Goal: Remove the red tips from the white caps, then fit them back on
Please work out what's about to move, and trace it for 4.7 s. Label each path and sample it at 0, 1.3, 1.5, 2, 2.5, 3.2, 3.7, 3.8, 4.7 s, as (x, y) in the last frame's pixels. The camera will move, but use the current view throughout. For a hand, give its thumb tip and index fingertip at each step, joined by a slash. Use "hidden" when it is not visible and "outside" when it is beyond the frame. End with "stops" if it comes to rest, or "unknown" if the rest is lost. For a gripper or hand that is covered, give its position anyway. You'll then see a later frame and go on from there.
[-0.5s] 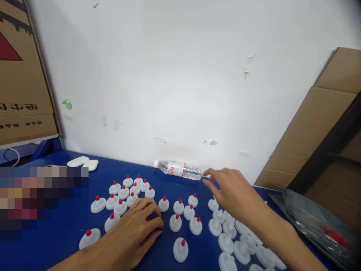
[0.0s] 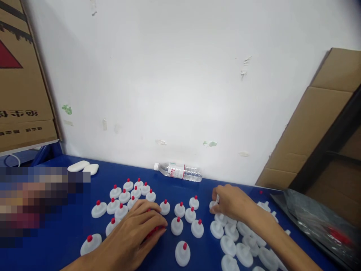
white plastic cap: (214, 205) (176, 240) (179, 233) (177, 242) (176, 248) (210, 197) (205, 209) (204, 213) (204, 213)
small red tip: hidden hidden hidden (165, 238) (165, 243) (210, 193) (207, 204) (206, 207) (206, 207)
left hand: (162, 226)/(168, 230) (162, 236)/(174, 236) (163, 237)/(175, 237) (166, 237)/(170, 243) (166, 241)/(176, 245) (159, 231)/(167, 229) (159, 230)/(166, 226) (159, 230)/(166, 223) (159, 222)/(165, 231)
right hand: (215, 208)/(215, 201) (172, 245)/(173, 223) (173, 246)/(175, 221) (165, 262)/(172, 225) (167, 260)/(170, 230) (213, 194)/(208, 194) (207, 201)/(204, 205) (208, 198)/(204, 204) (210, 198)/(206, 193)

